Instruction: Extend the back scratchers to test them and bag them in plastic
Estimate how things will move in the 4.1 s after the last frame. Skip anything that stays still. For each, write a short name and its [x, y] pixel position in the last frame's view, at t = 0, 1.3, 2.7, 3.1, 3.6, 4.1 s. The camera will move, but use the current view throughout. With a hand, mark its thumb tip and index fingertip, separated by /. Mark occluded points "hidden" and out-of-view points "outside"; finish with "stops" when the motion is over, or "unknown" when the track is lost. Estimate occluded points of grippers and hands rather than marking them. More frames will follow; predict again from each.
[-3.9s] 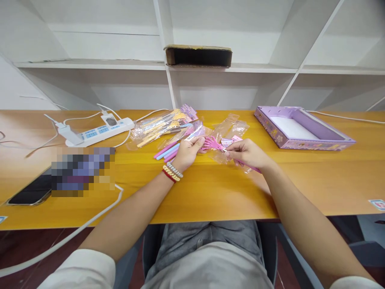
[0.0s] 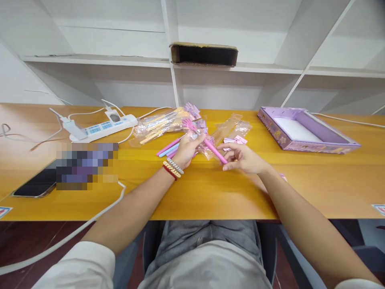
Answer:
pink back scratcher: [206, 142] [210, 138] [200, 144] [208, 149] [217, 145] [218, 145]
clear plastic bag: [199, 136] [205, 132] [207, 154] [211, 155] [216, 148] [218, 148]
left hand: [207, 134]/[204, 134] [220, 148]/[219, 145] [212, 143]/[207, 147] [213, 141]/[213, 147] [213, 149]/[216, 143] [218, 151]/[220, 150]
right hand: [224, 172]/[216, 151] [222, 167]/[213, 150] [223, 165]/[212, 152] [213, 171]/[207, 164] [221, 153]/[216, 150] [221, 155]/[221, 149]

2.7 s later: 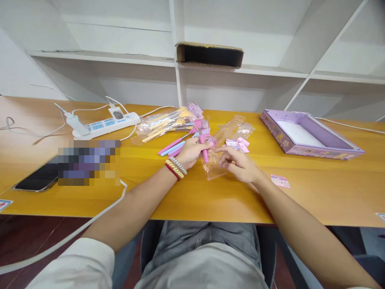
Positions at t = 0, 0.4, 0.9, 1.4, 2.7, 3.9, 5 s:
pink back scratcher: [203, 144] [211, 150] [219, 146] [221, 145] [217, 144] stops
clear plastic bag: [209, 154] [214, 156] [219, 149] stops
left hand: [214, 144]/[209, 147] [216, 142]/[215, 147] [215, 150]/[219, 144] [220, 152]/[223, 151] [226, 147]/[220, 149] [223, 144]/[219, 149] [220, 145]/[214, 145]
right hand: [225, 167]/[214, 153] [215, 172]/[209, 165] [224, 154]/[219, 151] [223, 156]/[223, 150] unknown

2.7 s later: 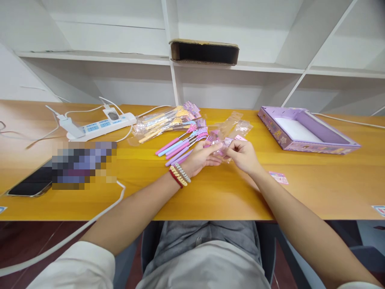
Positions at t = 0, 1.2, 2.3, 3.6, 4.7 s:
pink back scratcher: [214, 143] [214, 142] [214, 143] [218, 148] [227, 133]
clear plastic bag: [218, 146] [217, 146] [217, 147] [219, 148] [230, 124]
left hand: [223, 145]/[217, 148] [219, 143]/[216, 148] [217, 143]/[211, 144] [220, 151]/[217, 156] [218, 154]/[212, 155]

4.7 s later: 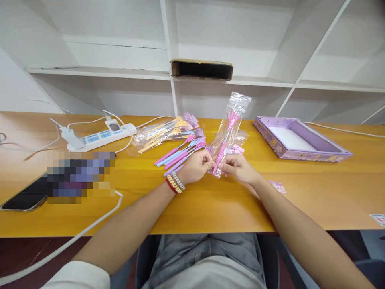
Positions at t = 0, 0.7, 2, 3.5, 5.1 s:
pink back scratcher: [224, 144] [228, 163] [208, 179] [201, 178] [201, 178]
clear plastic bag: [227, 135] [230, 159] [207, 180] [203, 179] [203, 179]
left hand: [216, 163]/[210, 165] [217, 176]/[213, 172] [204, 192]/[196, 182] [219, 177]/[223, 170] [214, 170]/[221, 166]
right hand: [218, 167]/[222, 173] [225, 152]/[224, 161] [234, 149]/[238, 146] [240, 150]/[239, 146] unknown

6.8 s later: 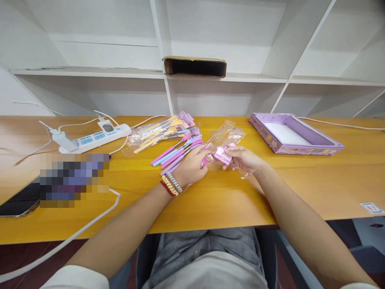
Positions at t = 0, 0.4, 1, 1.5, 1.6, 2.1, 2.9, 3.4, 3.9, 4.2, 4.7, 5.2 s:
bunch of pink label cards: [223, 156] [225, 147] [223, 148] [224, 147] [224, 147] [221, 150] [220, 151] [217, 153] stops
left hand: [204, 164]/[214, 153] [204, 163]/[212, 152] [210, 167]/[218, 156] [209, 167]/[219, 155] [209, 167]/[219, 154] [210, 167]/[219, 149] [216, 163]/[216, 155] [214, 159]/[213, 161] [214, 158]/[212, 160] [214, 158]/[213, 158] [213, 160]/[213, 153] [212, 161]/[209, 153]
right hand: [224, 153]/[221, 158] [230, 143]/[222, 148] [227, 143]/[224, 149] [227, 143]/[226, 144] [227, 142]/[227, 144] [224, 146]/[230, 147] [223, 148]/[227, 149] [219, 151]/[225, 150] [220, 153]/[225, 150] [219, 157]/[224, 149] [219, 156]/[222, 157] [221, 154]/[223, 153]

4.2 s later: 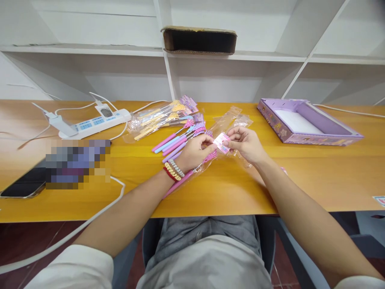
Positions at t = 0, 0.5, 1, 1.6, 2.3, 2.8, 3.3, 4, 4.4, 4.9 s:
right hand: [224, 144]/[229, 137] [223, 144]/[226, 145] [225, 142]/[227, 141] [228, 148]/[226, 143] [228, 139]/[227, 143] [226, 141]/[230, 142] [223, 142]/[224, 146] [221, 148]/[223, 145] [222, 149]/[220, 142] [223, 149]/[218, 142]

